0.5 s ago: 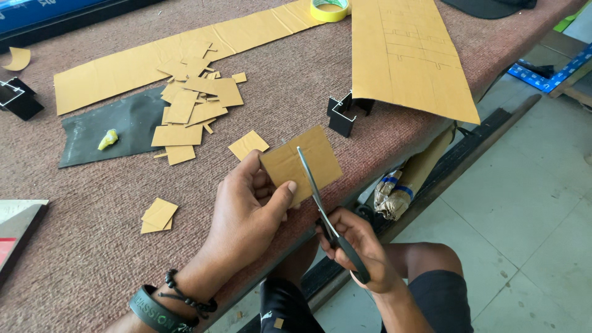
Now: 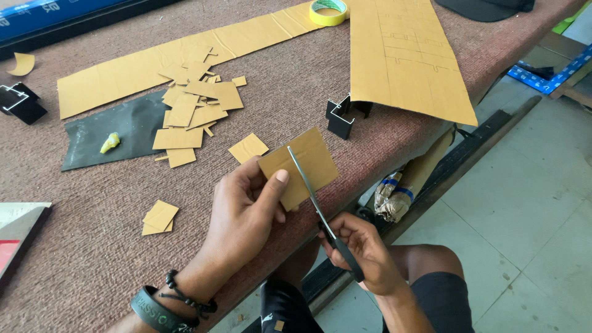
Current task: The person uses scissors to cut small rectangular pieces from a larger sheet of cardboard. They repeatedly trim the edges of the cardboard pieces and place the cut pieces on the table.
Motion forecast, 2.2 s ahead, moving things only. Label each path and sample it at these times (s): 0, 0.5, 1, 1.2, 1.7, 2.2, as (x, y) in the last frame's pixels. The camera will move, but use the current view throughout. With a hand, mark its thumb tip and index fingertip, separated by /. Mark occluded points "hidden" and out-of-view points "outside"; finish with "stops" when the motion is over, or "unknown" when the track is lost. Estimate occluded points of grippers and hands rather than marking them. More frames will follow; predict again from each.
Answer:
small rectangular cardboard piece: (299, 169) (302, 173) (303, 175) (304, 177) (305, 178) (310, 181)
left hand: (286, 175)/(288, 183) (287, 178)/(291, 196) (288, 180)/(294, 192) (290, 181)/(296, 195) (291, 182)/(292, 202) (297, 184)/(302, 194)

